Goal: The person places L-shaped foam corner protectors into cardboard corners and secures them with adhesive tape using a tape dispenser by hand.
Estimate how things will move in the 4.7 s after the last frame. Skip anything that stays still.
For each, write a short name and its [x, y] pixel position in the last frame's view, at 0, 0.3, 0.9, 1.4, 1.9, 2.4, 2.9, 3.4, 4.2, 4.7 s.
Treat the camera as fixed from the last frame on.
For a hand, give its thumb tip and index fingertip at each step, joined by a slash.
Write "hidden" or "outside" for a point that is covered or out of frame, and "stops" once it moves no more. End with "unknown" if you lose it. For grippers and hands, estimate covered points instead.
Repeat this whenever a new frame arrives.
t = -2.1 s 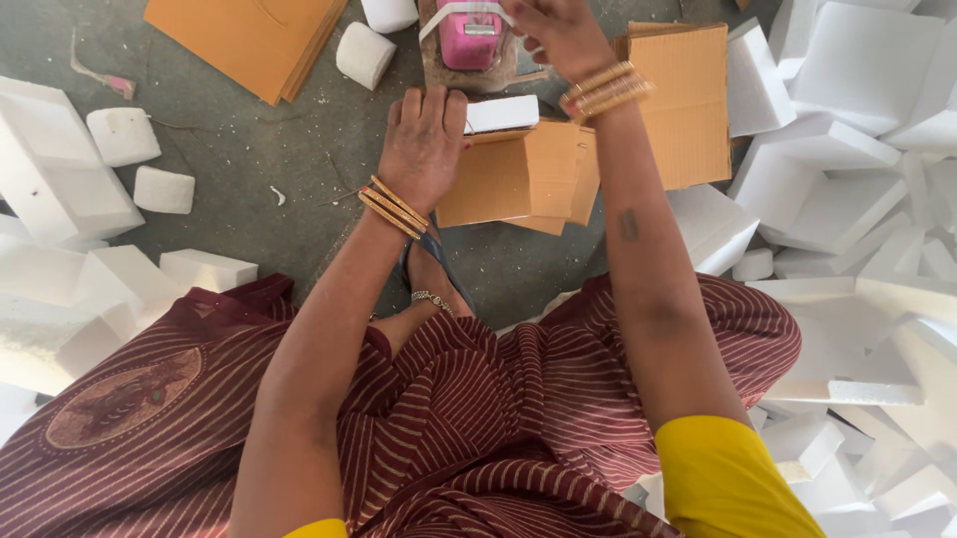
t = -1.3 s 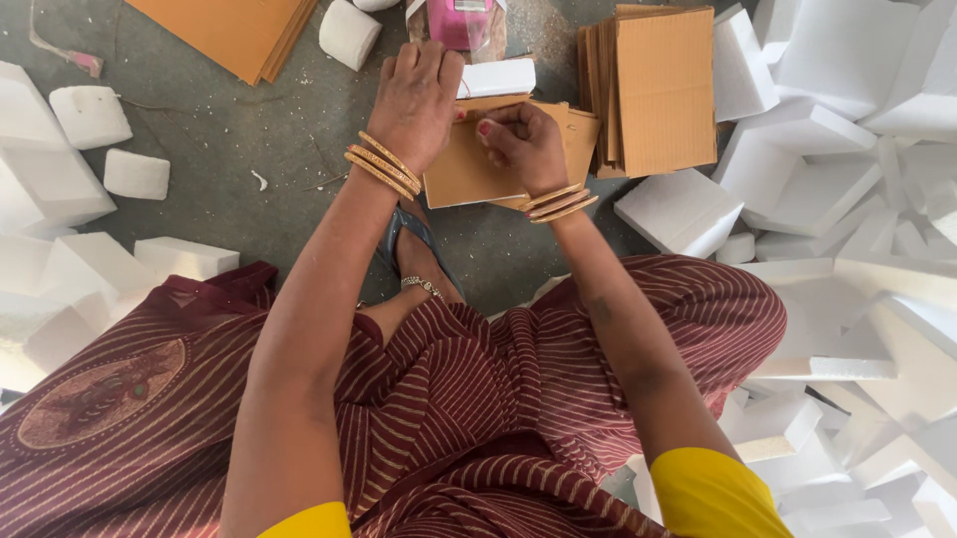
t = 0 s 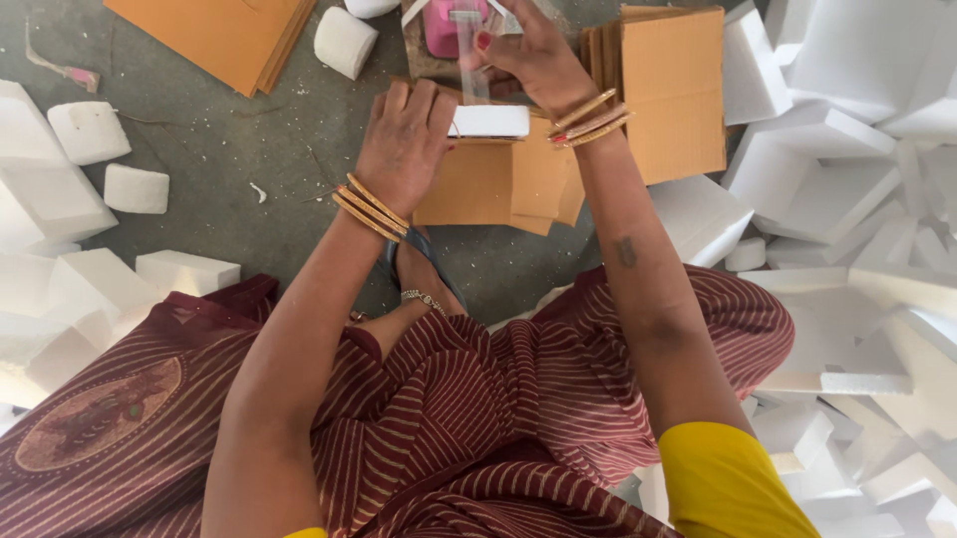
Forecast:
L-shaped foam corner lined with cardboard: [476, 152] [476, 150] [478, 160] [478, 167] [462, 158] [418, 132] [455, 152] [466, 146] [470, 143] [472, 139]
left hand: [451, 143]/[446, 110] [452, 143]/[447, 111] [452, 149]/[453, 111] [454, 153]/[453, 117] [438, 157]/[424, 111] [391, 149]/[357, 135] [507, 251]/[498, 244] [443, 135]/[429, 73] [449, 135]/[425, 79] [450, 131]/[426, 77]
right hand: [487, 48]/outside [463, 49]/outside [470, 94]/[482, 30] [475, 116]/[504, 45] [509, 107]/[515, 100] [472, 206]/[512, 135] [486, 130]/[482, 78] [478, 132]/[482, 72] [522, 115]/[494, 68] outside/[472, 1]

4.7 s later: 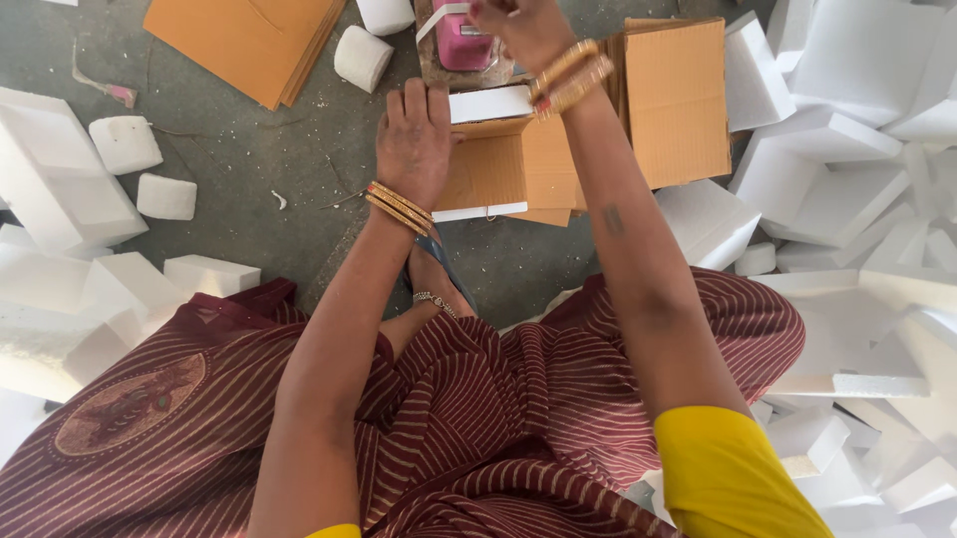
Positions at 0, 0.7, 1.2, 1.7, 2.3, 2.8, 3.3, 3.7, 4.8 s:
right hand: [478, 10]/[482, 17] [492, 131]/[503, 130] [480, 131]/[526, 55] [486, 145]/[504, 65] [481, 137]/[494, 103] [502, 138]/[496, 101] [469, 57]/[474, 2] [471, 66]/[474, 26] [500, 105]/[518, 53]

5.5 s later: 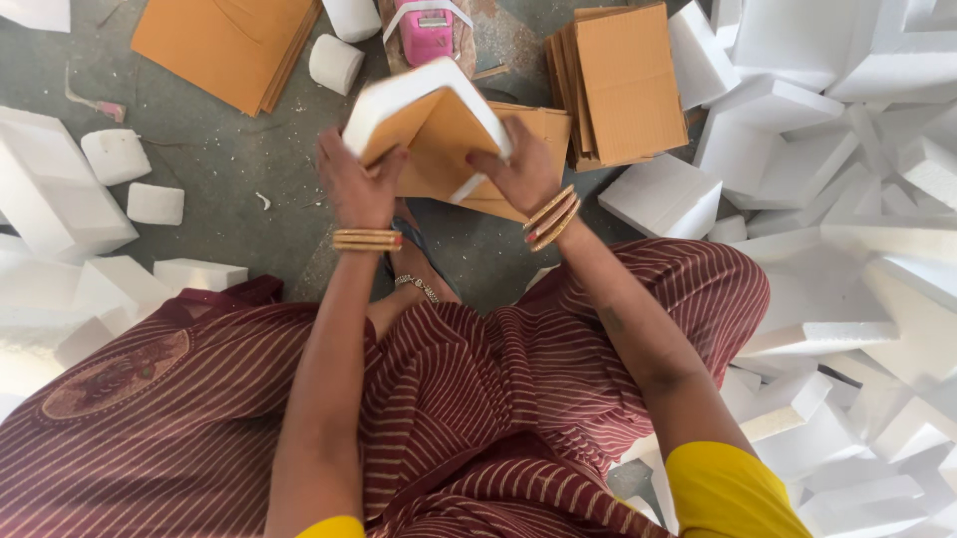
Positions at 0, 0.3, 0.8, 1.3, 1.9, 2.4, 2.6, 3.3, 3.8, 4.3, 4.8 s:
L-shaped foam corner lined with cardboard: [426, 127] [430, 127] [447, 111] [449, 106] [457, 98] [454, 102] [456, 103] [446, 107] [443, 100] [443, 106] [456, 131]
left hand: [411, 154]/[351, 132] [427, 160]/[363, 99] [430, 121]/[415, 75] [435, 113]/[419, 68] [436, 88]/[416, 54] [433, 99]/[416, 61] [433, 101]/[416, 62] [433, 121]/[415, 75] [435, 113]/[414, 68] [432, 122]/[415, 80] [439, 133]/[426, 87]
right hand: [472, 158]/[490, 132] [473, 131]/[479, 81] [485, 122]/[467, 69] outside/[452, 10] [458, 111]/[465, 122] [454, 112]/[506, 72] [451, 118]/[483, 75] [470, 52]/outside [433, 45]/[436, 9] [433, 57]/[430, 9] [453, 88]/[460, 32]

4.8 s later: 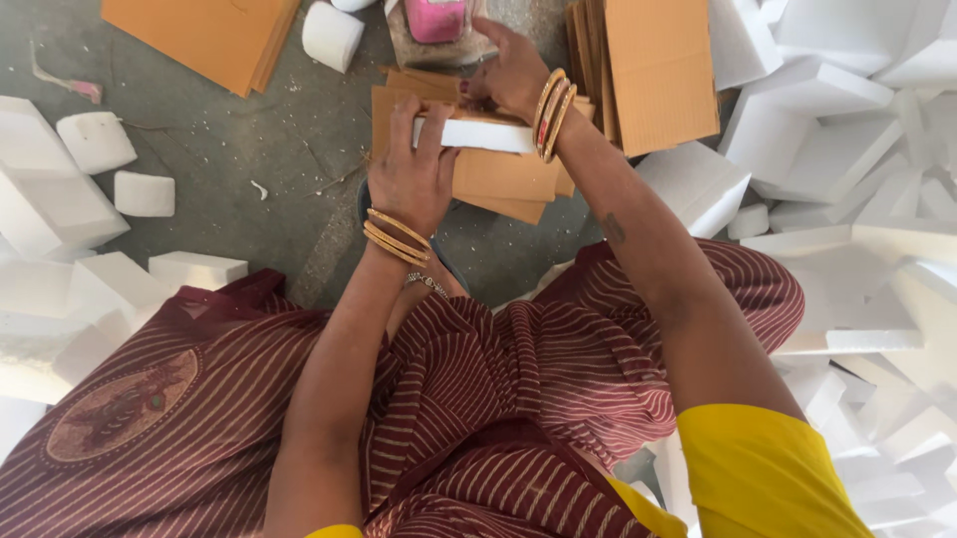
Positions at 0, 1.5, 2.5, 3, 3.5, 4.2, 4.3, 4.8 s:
L-shaped foam corner lined with cardboard: [473, 140] [478, 114] [453, 138] [512, 178] [502, 214] [486, 193] [486, 192] [472, 206]
left hand: [457, 150]/[443, 103] [447, 115]/[441, 57] [416, 150]/[377, 108] [421, 215]/[448, 134] [496, 236]/[463, 153] [469, 192]/[444, 134] [467, 184]/[441, 148] [465, 196]/[439, 130]
right hand: [469, 89]/[476, 23] [463, 133]/[535, 53] [486, 170]/[483, 133] [546, 151]/[564, 90] [543, 174]/[548, 107] [520, 168]/[510, 101] [519, 170]/[510, 104] [519, 168]/[499, 112]

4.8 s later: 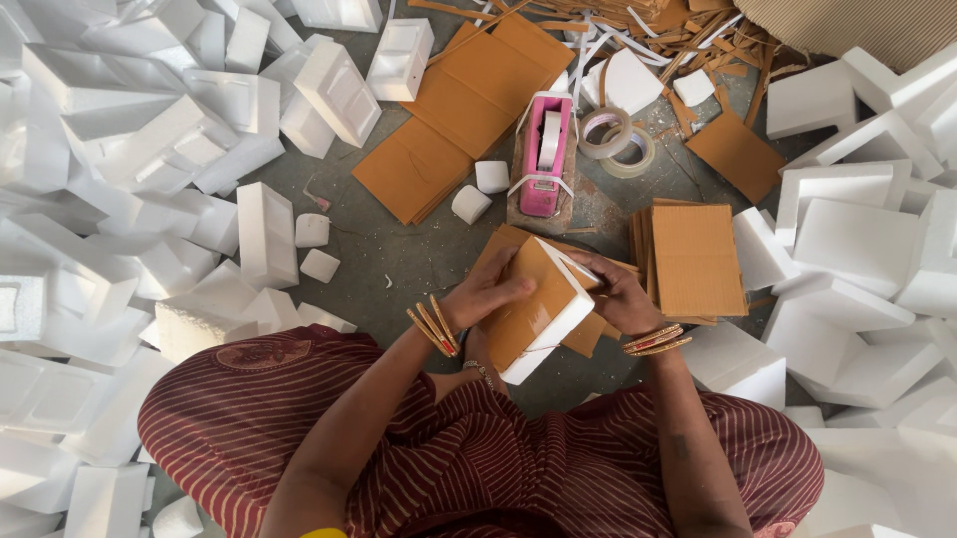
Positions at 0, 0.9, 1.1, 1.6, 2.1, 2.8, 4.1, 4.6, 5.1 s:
L-shaped foam corner lined with cardboard: [535, 306] [542, 314] [552, 323] [548, 311] [590, 334] hidden hidden hidden hidden
white L-shaped foam corner: hidden hidden hidden hidden hidden hidden hidden [935, 430] [615, 297]
left hand: [527, 275]/[526, 253] [501, 248]/[531, 245] [523, 293]/[546, 249] [541, 302]/[529, 258] [519, 265]/[525, 267] [551, 318]/[539, 306] [527, 339]/[523, 321] [525, 330]/[517, 317] [509, 305]/[496, 285]
right hand: [577, 299]/[568, 257] [578, 297]/[580, 253] [583, 297]/[590, 255] [577, 295]/[585, 255] [626, 332]/[635, 287] outside [772, 472]/[788, 467] outside [640, 318]/[653, 306]

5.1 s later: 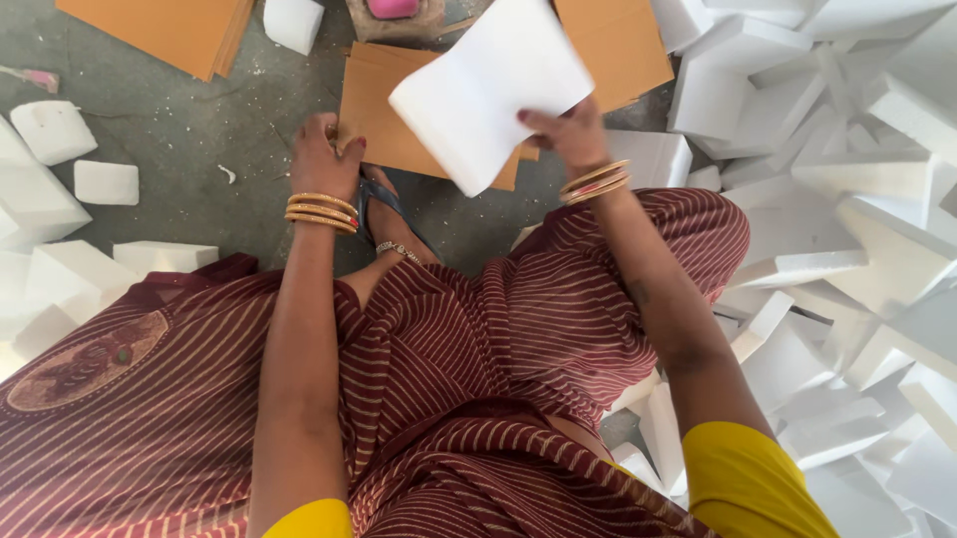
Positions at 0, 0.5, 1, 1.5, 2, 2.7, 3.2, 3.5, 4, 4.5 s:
white L-shaped foam corner: [490, 93] [458, 153] [481, 126] [470, 126] [453, 140] [430, 136] [434, 127] [430, 103] [442, 104] [442, 93]
long brown cardboard sheet: [392, 127] [392, 127] [389, 119] [371, 101] [512, 99] [397, 86] [401, 90] [391, 81] [408, 70] hidden
left hand: [360, 144]/[330, 120] [367, 152]/[333, 120] [366, 150]/[345, 132] [403, 131]/[377, 117] [414, 154]/[390, 128] [393, 162]/[356, 138] [399, 160]/[359, 141] [395, 145]/[355, 128] [397, 129]/[367, 114] [421, 81]/[402, 38]
right hand: [527, 114]/[536, 90] [501, 147]/[520, 96] [516, 162]/[567, 96] [497, 182]/[537, 109] [462, 184]/[507, 121] [495, 148]/[525, 92] [499, 153]/[516, 108] [494, 154]/[511, 117] [493, 146]/[512, 125] [499, 111]/[528, 69]

